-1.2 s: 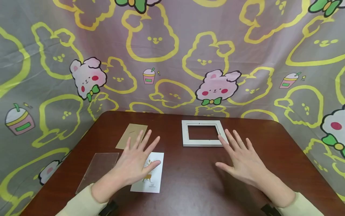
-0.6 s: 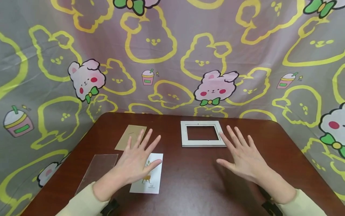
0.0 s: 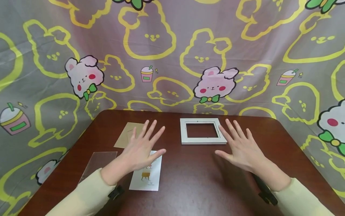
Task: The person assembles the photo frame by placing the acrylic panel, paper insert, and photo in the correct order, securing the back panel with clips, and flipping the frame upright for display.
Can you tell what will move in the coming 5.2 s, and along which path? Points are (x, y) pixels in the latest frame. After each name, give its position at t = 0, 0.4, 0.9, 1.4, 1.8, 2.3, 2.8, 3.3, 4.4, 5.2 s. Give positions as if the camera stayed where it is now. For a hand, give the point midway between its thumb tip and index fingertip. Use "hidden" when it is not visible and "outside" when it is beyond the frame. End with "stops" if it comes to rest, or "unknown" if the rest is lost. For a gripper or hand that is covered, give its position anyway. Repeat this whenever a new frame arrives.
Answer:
right hand: (218, 139) (219, 134) (220, 124) unknown

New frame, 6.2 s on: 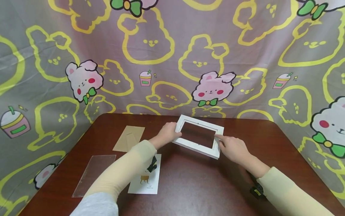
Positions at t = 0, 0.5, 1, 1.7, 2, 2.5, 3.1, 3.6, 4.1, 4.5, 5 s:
white rectangular photo frame: (198, 136) (196, 145) (194, 152) (192, 156) stops
left hand: (179, 132) (179, 134) (181, 136) (185, 137) (188, 139) (187, 140) (187, 139) (187, 139) (188, 140) (187, 139) (184, 136)
right hand: (218, 139) (217, 155) (214, 165) (201, 177) (199, 180) (195, 180) (195, 172) (206, 146) (204, 141) (200, 140) (200, 139)

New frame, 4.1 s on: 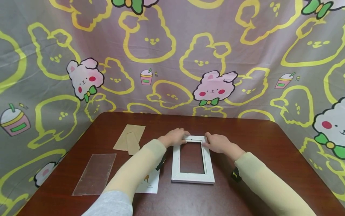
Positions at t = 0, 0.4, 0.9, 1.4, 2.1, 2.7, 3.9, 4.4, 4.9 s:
left hand: (188, 139) (188, 139) (185, 136) (154, 134) unknown

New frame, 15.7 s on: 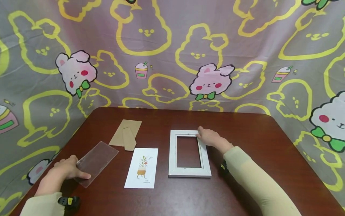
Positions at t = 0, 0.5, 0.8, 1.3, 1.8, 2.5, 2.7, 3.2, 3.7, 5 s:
clear acrylic panel: (94, 164) (93, 162) (91, 162) (92, 153) (126, 137) (165, 123) (173, 125) (177, 127) (178, 127) (188, 148)
right hand: (198, 133) (197, 133) (198, 133) (197, 133) (197, 126) (189, 108) (188, 110) (188, 116) (189, 116) (196, 135)

